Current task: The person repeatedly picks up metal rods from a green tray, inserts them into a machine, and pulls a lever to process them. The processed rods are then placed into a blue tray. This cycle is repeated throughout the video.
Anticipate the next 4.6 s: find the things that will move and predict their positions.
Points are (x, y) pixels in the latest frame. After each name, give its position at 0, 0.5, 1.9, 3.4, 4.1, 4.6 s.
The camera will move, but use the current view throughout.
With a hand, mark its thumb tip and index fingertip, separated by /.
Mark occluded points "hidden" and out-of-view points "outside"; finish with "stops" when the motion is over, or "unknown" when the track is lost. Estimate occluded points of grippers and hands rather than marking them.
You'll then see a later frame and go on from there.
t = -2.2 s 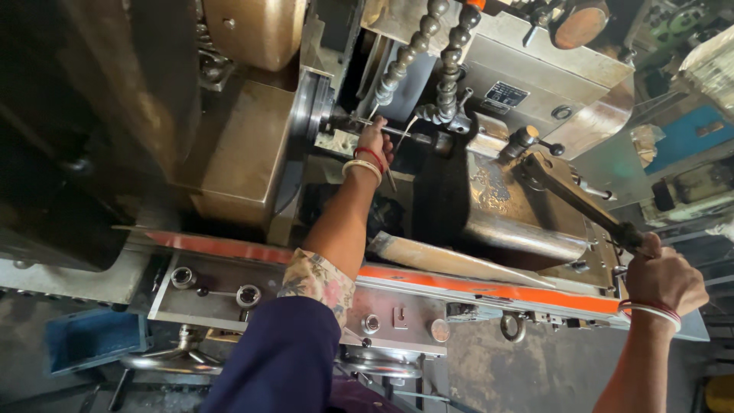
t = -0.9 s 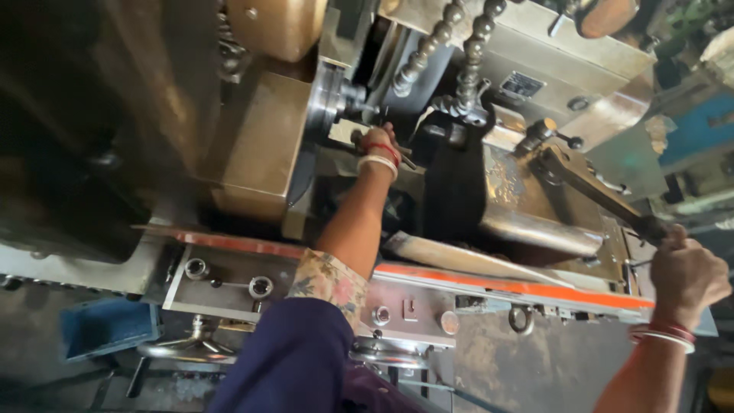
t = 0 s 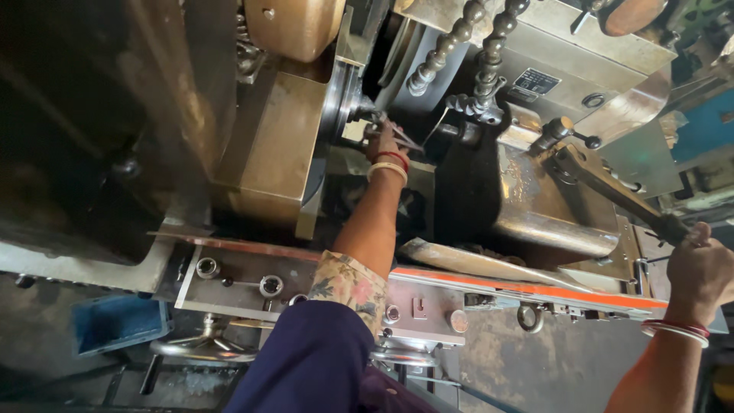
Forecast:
slim steel rod: (401, 141) (407, 136) (409, 147) outside outside outside
slim steel rod: (401, 132) (407, 128) (409, 117) hidden hidden hidden
left hand: (386, 115)/(384, 118) (390, 106)/(388, 105) (403, 111)/(403, 103) outside outside outside
right hand: (705, 231)/(692, 250) (705, 232)/(692, 252) (611, 303)/(636, 278) outside outside outside

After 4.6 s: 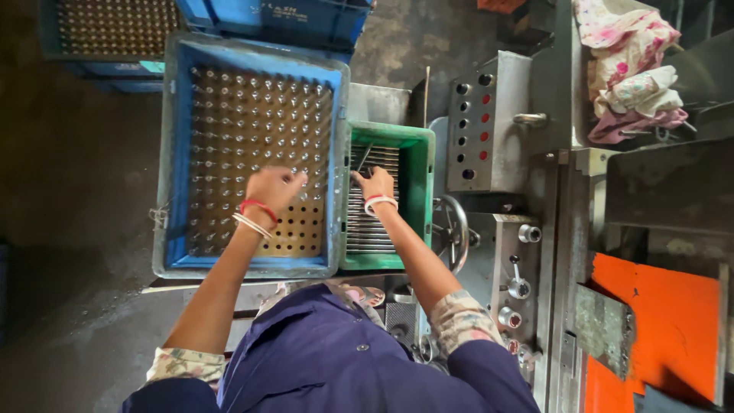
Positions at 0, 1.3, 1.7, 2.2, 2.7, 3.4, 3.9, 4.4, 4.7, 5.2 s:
slim steel rod: hidden (383, 212) (429, 255) (420, 265) (447, 272) (453, 279) (447, 292) (410, 256) (397, 232) outside
small metal clamp collar: hidden (361, 185) (429, 216) (434, 227) (439, 239) (437, 249) (436, 261) (448, 219) (421, 211) hidden
left hand: (304, 175)/(293, 180) (367, 169)/(370, 180) (435, 209)/(437, 215) (443, 209)/(438, 218) (463, 251)/(459, 235) (462, 259)/(441, 271) (463, 274)/(440, 281) (453, 208)/(446, 216) (433, 205)/(432, 206) outside
right hand: (349, 168)/(364, 174) (405, 238)/(410, 241) (415, 276)/(430, 273) (415, 288)/(417, 285) (435, 292)/(434, 293) (453, 308)/(462, 299) (433, 314)/(437, 322) (469, 315)/(460, 335) (440, 407)/outside outside

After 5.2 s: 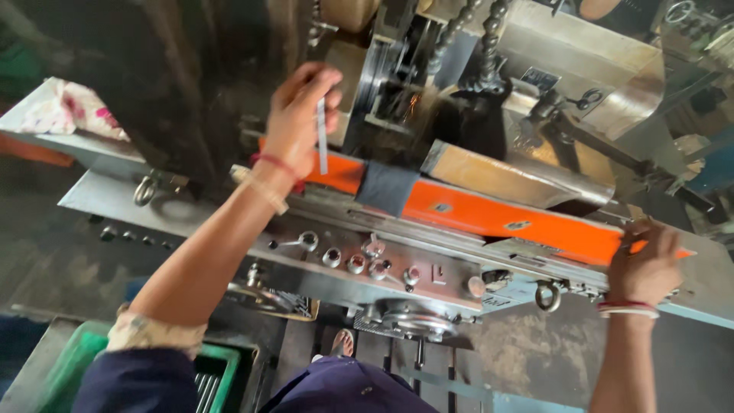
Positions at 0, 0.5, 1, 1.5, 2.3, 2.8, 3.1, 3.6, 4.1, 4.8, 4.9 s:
long dark machine lever: (619, 157) (616, 161) (610, 159) (611, 160) (610, 162) (613, 163) (607, 161) (618, 159) (619, 158) (603, 158) (612, 150)
slim steel rod: hidden hidden hidden (434, 98) (435, 103) (433, 104) (433, 103) (430, 137) (429, 109) stops
slim steel rod: (322, 135) (408, 149) (419, 145) (430, 141) (433, 136) (432, 130) (430, 131) (416, 115) (429, 99) stops
small metal clamp collar: hidden hidden hidden hidden hidden hidden hidden (396, 106) (400, 93) stops
left hand: (328, 81)/(330, 83) (425, 104)/(424, 107) (431, 139)/(427, 140) (433, 91)/(434, 98) (427, 85)/(428, 95) (416, 82)/(429, 92) (412, 85)/(416, 93) (412, 106)/(417, 106) (411, 84)/(413, 86) stops
right hand: (626, 240)/(636, 239) (684, 174)/(687, 208) (682, 180)/(687, 218) (685, 184)/(691, 220) (690, 189)/(693, 224) (692, 198)/(692, 229) (683, 204)/(686, 236) (698, 184)/(688, 207) (701, 185)/(696, 210) (683, 198)/(690, 231) (677, 190)/(695, 206)

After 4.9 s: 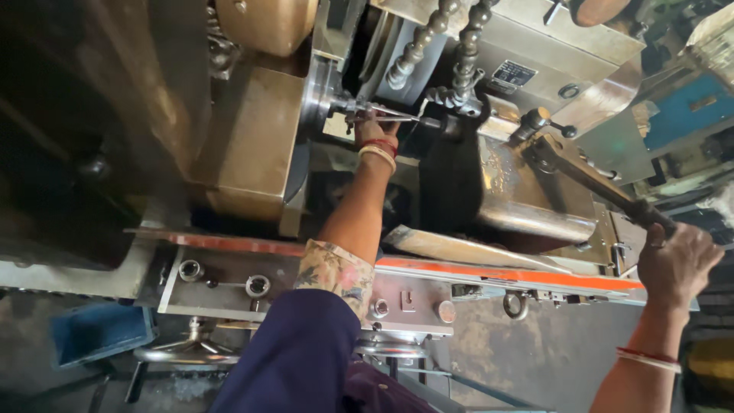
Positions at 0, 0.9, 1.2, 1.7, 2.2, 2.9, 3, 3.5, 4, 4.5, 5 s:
long dark machine lever: (599, 187) (586, 171) stops
slim steel rod: (392, 119) hidden hidden outside outside outside outside hidden hidden hidden hidden
slim steel rod: (393, 111) (363, 165) hidden hidden hidden hidden hidden hidden hidden hidden hidden
small metal clamp collar: (356, 107) (318, 157) hidden hidden hidden hidden hidden hidden hidden hidden hidden
left hand: (363, 92)/(364, 91) (143, 268)/(108, 246) (12, 395)/(36, 408) outside outside outside outside outside outside outside outside
right hand: (660, 226)/(673, 238) (215, 306)/(203, 273) (171, 351)/(180, 335) outside outside outside outside outside outside outside outside

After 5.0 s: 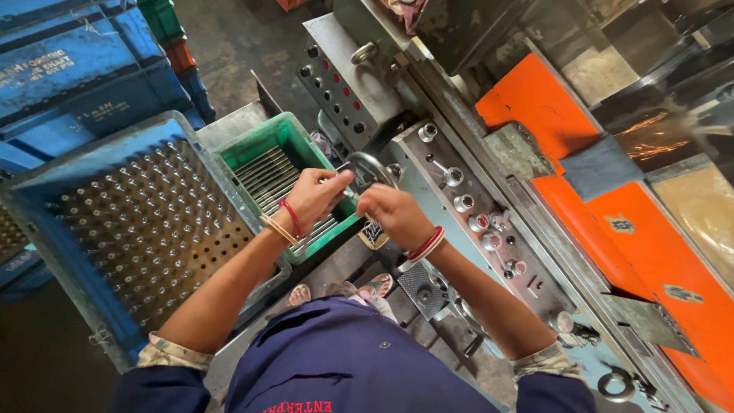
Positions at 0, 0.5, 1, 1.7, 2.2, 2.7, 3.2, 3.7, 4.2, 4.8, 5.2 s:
slim steel rod: (353, 197) (337, 206) (315, 190) (664, 103) (612, 161) hidden hidden hidden hidden hidden (645, 171)
small metal clamp collar: (329, 180) (322, 169) (317, 161) hidden hidden hidden hidden hidden hidden hidden hidden
left hand: (350, 174)/(348, 192) (339, 145)/(339, 154) (321, 146)/(322, 148) outside/(729, 62) (664, 141)/(659, 143) (647, 161)/(641, 161) (645, 165)/(639, 166) (645, 165)/(639, 165) (650, 157)/(645, 158) (674, 131)/(668, 140) (684, 116)/(676, 125)
right hand: (362, 207)/(367, 212) (393, 197)/(397, 227) (478, 342)/(485, 348) outside outside outside outside outside outside outside outside

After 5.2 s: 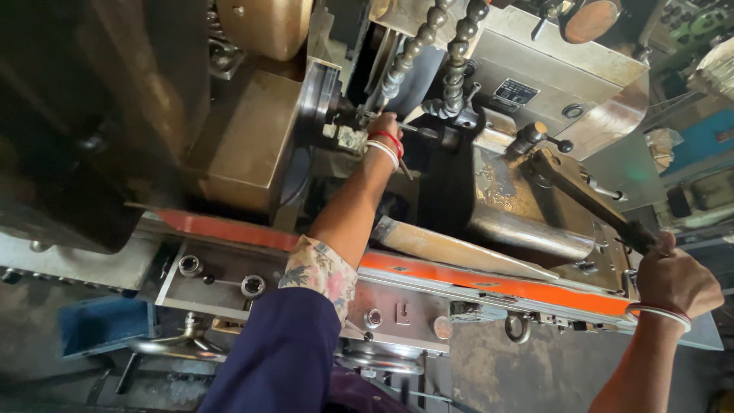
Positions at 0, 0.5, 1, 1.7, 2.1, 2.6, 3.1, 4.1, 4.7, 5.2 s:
slim steel rod: (397, 125) (395, 126) (396, 126) (398, 164) (395, 149) (391, 129) (397, 147) hidden outside outside
slim steel rod: (403, 165) (396, 170) (397, 165) (388, 149) (390, 138) (393, 123) (393, 121) hidden hidden hidden
small metal clamp collar: (362, 116) (362, 116) (362, 117) hidden hidden hidden hidden outside outside outside
left hand: (393, 103)/(395, 111) (388, 107)/(391, 115) (380, 101)/(391, 113) (374, 123)/(382, 124) (371, 111)/(376, 117) (367, 105)/(369, 102) (378, 115)/(384, 113) (3, 378)/(26, 390) outside outside
right hand: (668, 240)/(666, 268) (671, 247)/(668, 268) (672, 244)/(669, 270) (672, 244)/(671, 270) (681, 236)/(677, 256) (670, 248)/(668, 286) (605, 276)/(638, 268) (88, 362)/(103, 375) outside outside

